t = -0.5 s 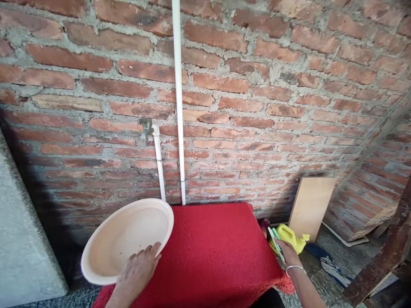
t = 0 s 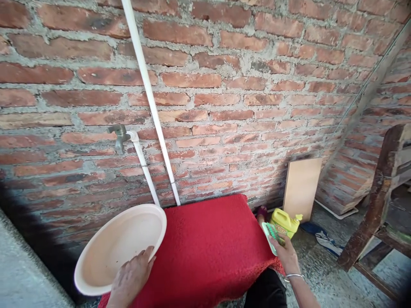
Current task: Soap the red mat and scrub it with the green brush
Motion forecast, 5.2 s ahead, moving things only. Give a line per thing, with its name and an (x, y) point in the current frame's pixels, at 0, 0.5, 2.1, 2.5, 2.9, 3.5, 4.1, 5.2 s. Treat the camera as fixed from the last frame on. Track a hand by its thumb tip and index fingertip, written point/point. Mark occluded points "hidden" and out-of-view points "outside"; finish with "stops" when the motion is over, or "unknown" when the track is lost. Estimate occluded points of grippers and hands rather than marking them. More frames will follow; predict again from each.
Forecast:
green scrub brush: (272, 237) (278, 256) (262, 273) (285, 269) (260, 269) (260, 268) (181, 263) (223, 244)
left hand: (147, 256)/(152, 249) (147, 256)/(149, 253) (148, 254)/(145, 251) (149, 254)/(146, 253) (149, 254)/(146, 255) (149, 256)/(146, 258) (149, 256)/(147, 257) (151, 258)/(152, 254)
right hand: (272, 235)/(275, 235) (278, 257)/(282, 254) (259, 275)/(264, 260) (279, 269)/(287, 260) (259, 272)/(264, 259) (260, 272)/(265, 258) (186, 279)/(186, 248) (226, 247)/(224, 234)

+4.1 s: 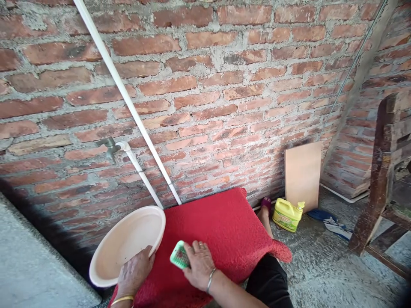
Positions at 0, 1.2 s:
green scrub brush: (182, 256) (220, 236)
right hand: (186, 270)/(186, 243) (223, 239)/(222, 227)

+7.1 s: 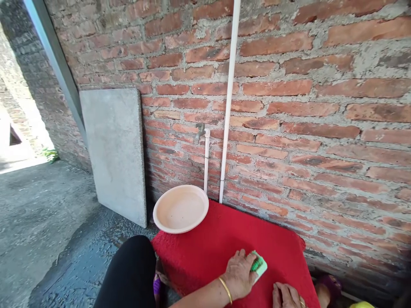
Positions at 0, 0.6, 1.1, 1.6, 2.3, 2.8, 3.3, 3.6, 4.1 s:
green scrub brush: (256, 266) (225, 249) (204, 237) (239, 278) (229, 275) (198, 237) (224, 253) (213, 234) (224, 245)
left hand: (253, 273)/(254, 254) (224, 261)/(225, 245) (200, 246)/(203, 232) (234, 288)/(237, 265) (225, 286)/(228, 264) (196, 245)/(199, 233) (222, 261)/(226, 245) (213, 241)/(215, 229) (222, 253)/(224, 240)

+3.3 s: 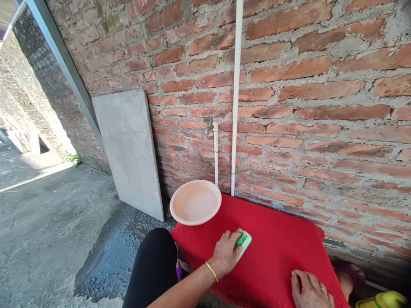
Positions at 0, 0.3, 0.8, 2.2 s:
green scrub brush: (241, 243) (228, 225) (240, 236) (271, 260)
left hand: (240, 250)/(242, 236) (229, 232)/(230, 221) (239, 243)/(240, 231) (269, 265)/(270, 249)

